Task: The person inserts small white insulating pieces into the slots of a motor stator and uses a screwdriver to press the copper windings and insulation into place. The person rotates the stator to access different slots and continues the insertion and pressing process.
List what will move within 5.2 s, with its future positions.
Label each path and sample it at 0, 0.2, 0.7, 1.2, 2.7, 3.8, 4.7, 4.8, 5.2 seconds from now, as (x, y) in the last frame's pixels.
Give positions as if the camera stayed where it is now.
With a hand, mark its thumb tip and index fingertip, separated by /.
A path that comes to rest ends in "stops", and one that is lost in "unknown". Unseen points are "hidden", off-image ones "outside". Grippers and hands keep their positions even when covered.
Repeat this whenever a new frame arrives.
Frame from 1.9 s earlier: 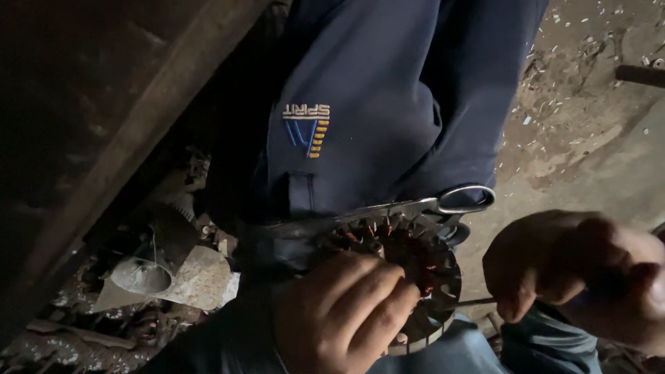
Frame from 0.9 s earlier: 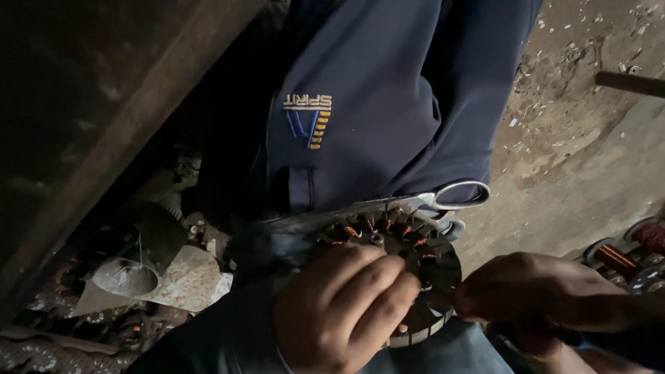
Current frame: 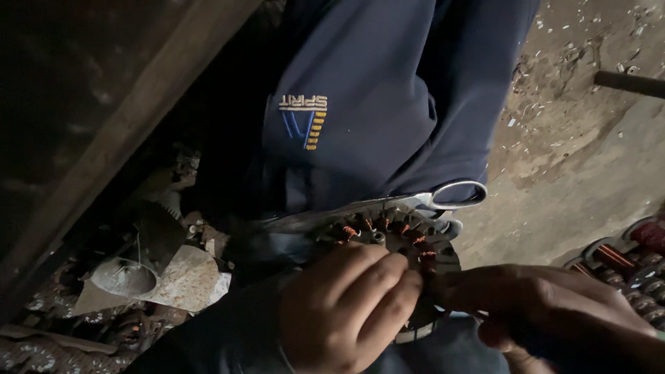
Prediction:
blue-handled screwdriver: (540, 338) (536, 350) (562, 294) (556, 308) (534, 319) (520, 322) (535, 358) (535, 360) (536, 372)
left hand: (415, 298)/(411, 275) (408, 295)/(411, 270) (412, 297)/(410, 274) (400, 310)/(406, 272) (398, 311)/(406, 279) (414, 322)/(408, 295) (439, 305)/(433, 290) (435, 301)/(432, 289) (434, 313)/(425, 299)
right hand: (493, 322)/(478, 289) (492, 322)/(471, 291) (526, 284)/(581, 252) (474, 277)/(449, 263) (468, 309)/(458, 295) (463, 309)/(448, 295) (499, 357)/(484, 327) (495, 361)/(475, 328) (523, 366)/(502, 340)

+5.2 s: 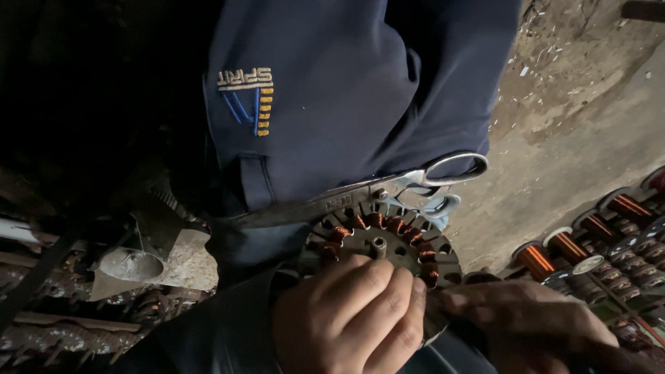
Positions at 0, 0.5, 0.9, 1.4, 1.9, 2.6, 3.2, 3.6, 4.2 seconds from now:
blue-handled screwdriver: (540, 351) (552, 346) (565, 339) (539, 353) (570, 332) (564, 290) (549, 273) (555, 286) (543, 252)
left hand: (429, 304)/(420, 290) (429, 306)/(415, 290) (431, 307)/(419, 292) (426, 310)/(417, 291) (432, 308)/(419, 288) (431, 304)/(416, 289) (414, 310)/(411, 292) (415, 317)/(411, 297) (418, 314)/(412, 293)
right hand: (527, 345)/(505, 319) (536, 348)/(511, 319) (527, 314)/(488, 299) (511, 337)/(496, 315) (550, 295)/(517, 288) (524, 286)/(592, 248) (511, 270)/(559, 232) (519, 282)/(522, 269) (518, 259)/(580, 206)

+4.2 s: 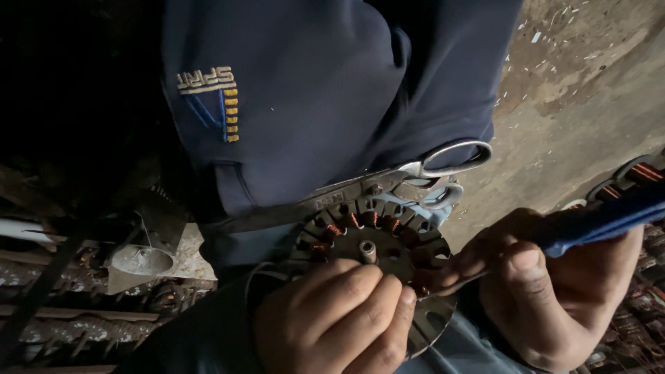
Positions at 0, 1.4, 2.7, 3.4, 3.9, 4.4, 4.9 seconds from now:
blue-handled screwdriver: (551, 245) (568, 287) (564, 280) (570, 279) (576, 296) (580, 327) (582, 310)
right hand: (524, 253)/(593, 195) (551, 293)/(558, 258) (551, 287)/(565, 253) (607, 256)/(543, 262) (593, 309)/(512, 296) (559, 323)/(505, 296) (496, 302)/(490, 283)

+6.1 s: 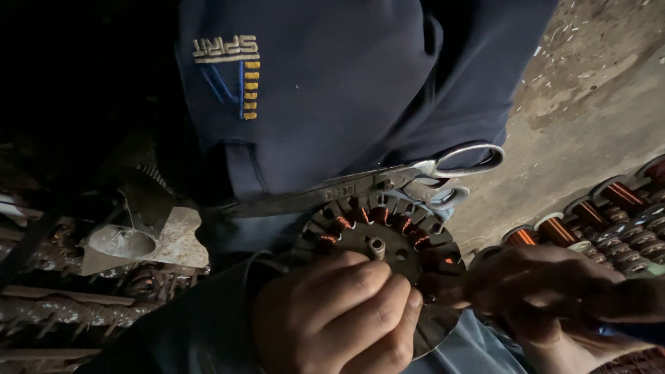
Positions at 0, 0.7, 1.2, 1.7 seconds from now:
blue-handled screwdriver: (582, 322) (576, 332) (564, 348) (585, 307)
right hand: (524, 313)/(490, 281) (497, 309)/(477, 286) (502, 333)/(507, 313) (526, 304)/(505, 300)

